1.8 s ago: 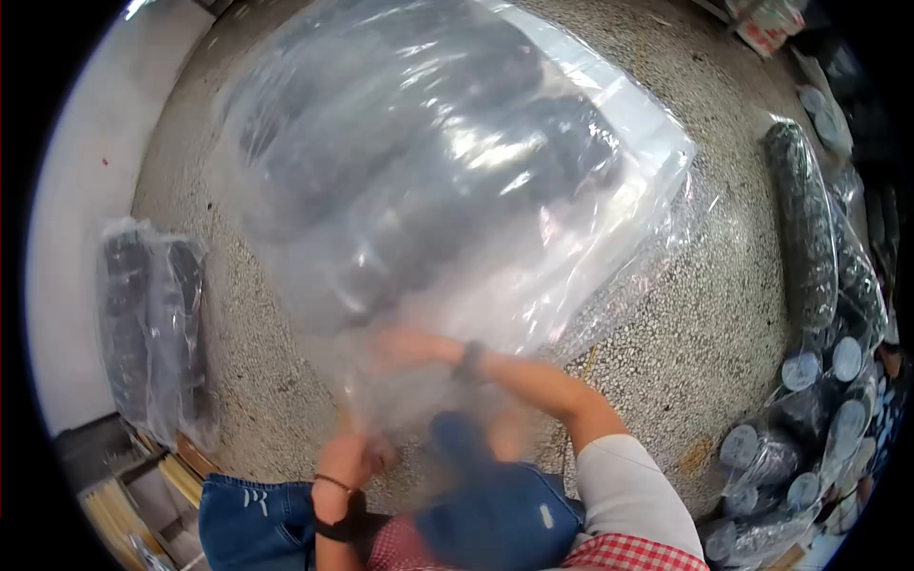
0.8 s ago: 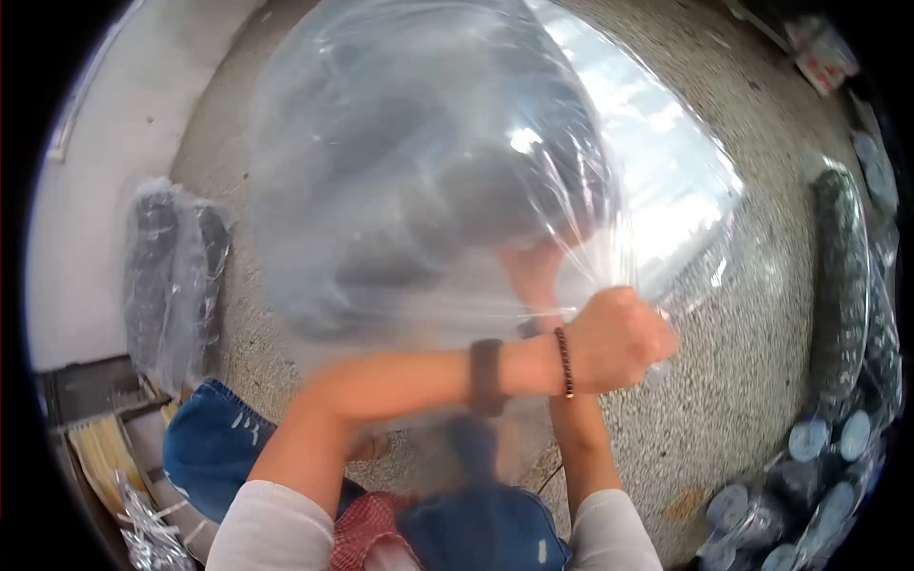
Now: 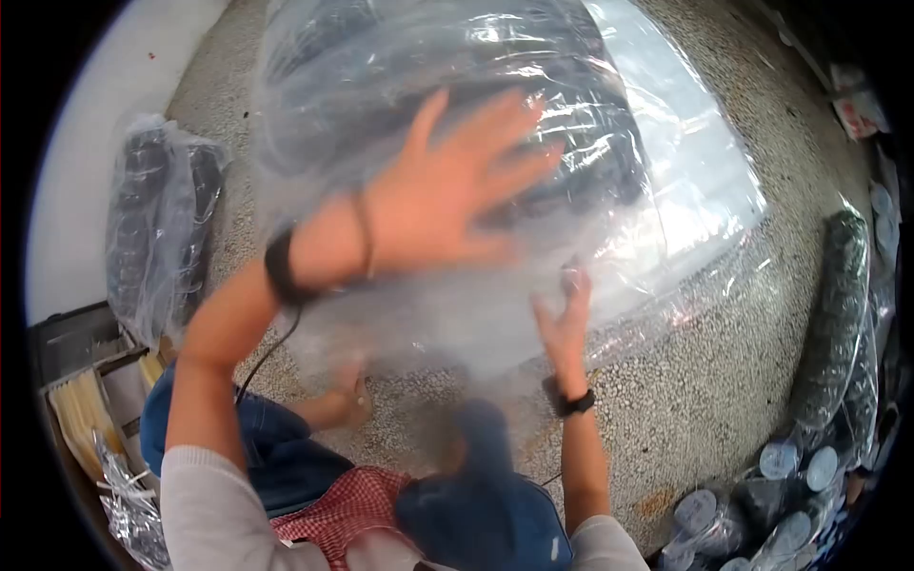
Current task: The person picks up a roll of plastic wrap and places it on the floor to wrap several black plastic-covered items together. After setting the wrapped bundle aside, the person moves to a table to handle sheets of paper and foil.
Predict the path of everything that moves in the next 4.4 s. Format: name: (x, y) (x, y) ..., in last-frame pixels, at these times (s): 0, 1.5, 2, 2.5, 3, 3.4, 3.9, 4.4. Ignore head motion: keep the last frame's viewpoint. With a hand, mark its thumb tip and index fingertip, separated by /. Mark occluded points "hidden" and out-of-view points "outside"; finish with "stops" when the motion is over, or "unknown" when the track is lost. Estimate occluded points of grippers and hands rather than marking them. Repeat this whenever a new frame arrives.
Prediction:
large clear bag of black rolls: (450, 143) (412, 177) (422, 145) (426, 138) (346, 76) (314, 60) (330, 35) outside
second clear bag of black rolls: (164, 228) (164, 228) (164, 228) (164, 228) (164, 228) (164, 228) (148, 215) (60, 175)
left hand: (508, 248)/(549, 158) (366, 327)/(376, 317) (404, 322)/(416, 302) (381, 345)/(393, 338) (166, 298)/(186, 300) (164, 274)/(194, 281) (148, 276)/(155, 262) unknown
right hand: (536, 298)/(577, 261) (413, 274)/(407, 276) (450, 285)/(458, 285) (443, 279)/(455, 286) (376, 291)/(385, 303) (303, 113)/(270, 208) (184, 66)/(239, 78) unknown

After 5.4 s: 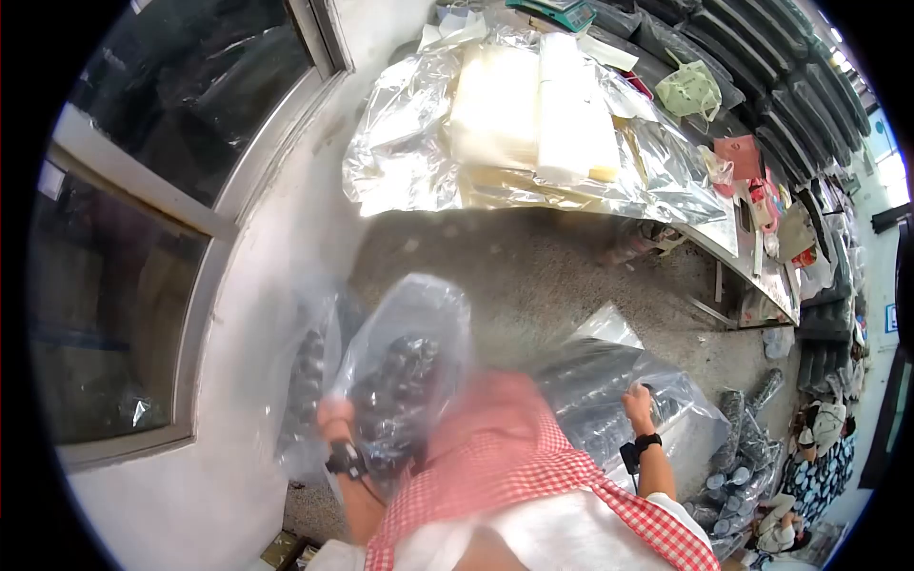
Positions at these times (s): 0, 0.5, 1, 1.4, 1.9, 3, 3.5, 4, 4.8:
large clear bag of black rolls: (614, 400) (564, 322) (430, 219) (423, 208) (415, 211) (419, 216) (424, 238) (426, 230) (449, 228)
second clear bag of black rolls: (400, 378) (400, 253) (356, 234) (359, 208) stops
left hand: (340, 408)/(336, 409) (317, 198)/(323, 203) (289, 193)/(304, 199) (347, 273)/(341, 236) (353, 246)/(340, 214) (346, 213)/(339, 203) (405, 299)/(414, 275) (397, 317)/(403, 284) (400, 320)/(408, 300)
right hand: (626, 396)/(628, 394) (569, 343)/(575, 344) (371, 240)/(379, 235) (352, 246)/(355, 236) (483, 224)/(512, 188) (415, 160)/(417, 151) (144, 321)/(184, 179) (332, 291)/(265, 204) (668, 107)/(678, 60)

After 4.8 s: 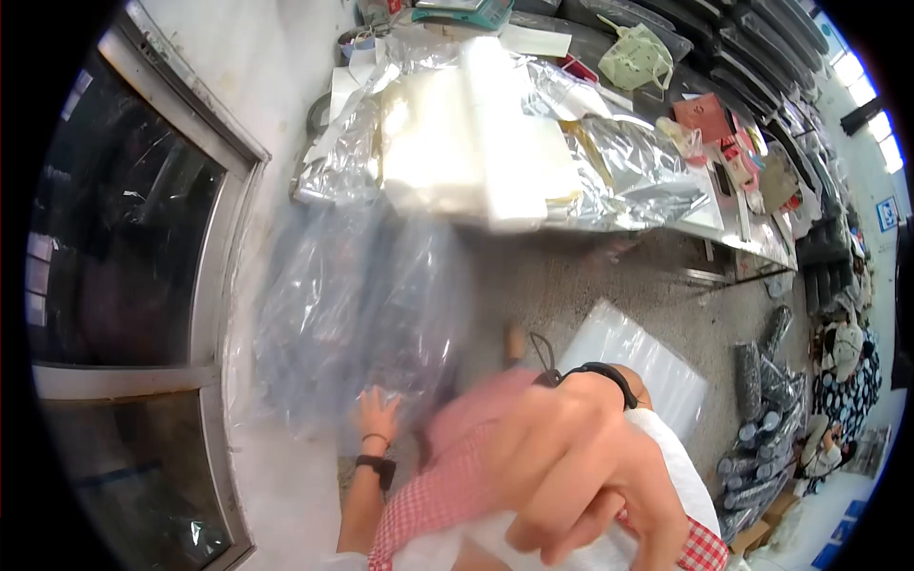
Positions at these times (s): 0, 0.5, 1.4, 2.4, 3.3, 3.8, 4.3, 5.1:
large clear bag of black rolls: (414, 314) (459, 230) hidden hidden hidden hidden hidden hidden
printed paper sheet with yellow corner: (442, 40) (442, 40) (442, 40) outside (545, 106) (550, 142) (563, 116) (579, 119)
bunch of white paper sheets: hidden (449, 14) (449, 14) (394, 32) outside (546, 41) (571, 69) (583, 90)
large cream paper sheet: hidden (353, 83) (353, 83) (353, 83) (353, 83) (353, 83) (353, 83) (370, 59)
left hand: (395, 419)/(397, 399) (469, 290)/(465, 272) (414, 105)/(418, 105) (381, 72)/(377, 84) outside (518, 97)/(530, 95) (492, 94)/(501, 72) (360, 79)/(353, 80)
right hand: (568, 569)/outside (555, 206)/(550, 189) (456, 35)/(454, 22) (533, 5)/outside (581, 105)/(578, 107) (588, 111)/(584, 114) (609, 114)/(606, 109) (612, 115)/(611, 122)

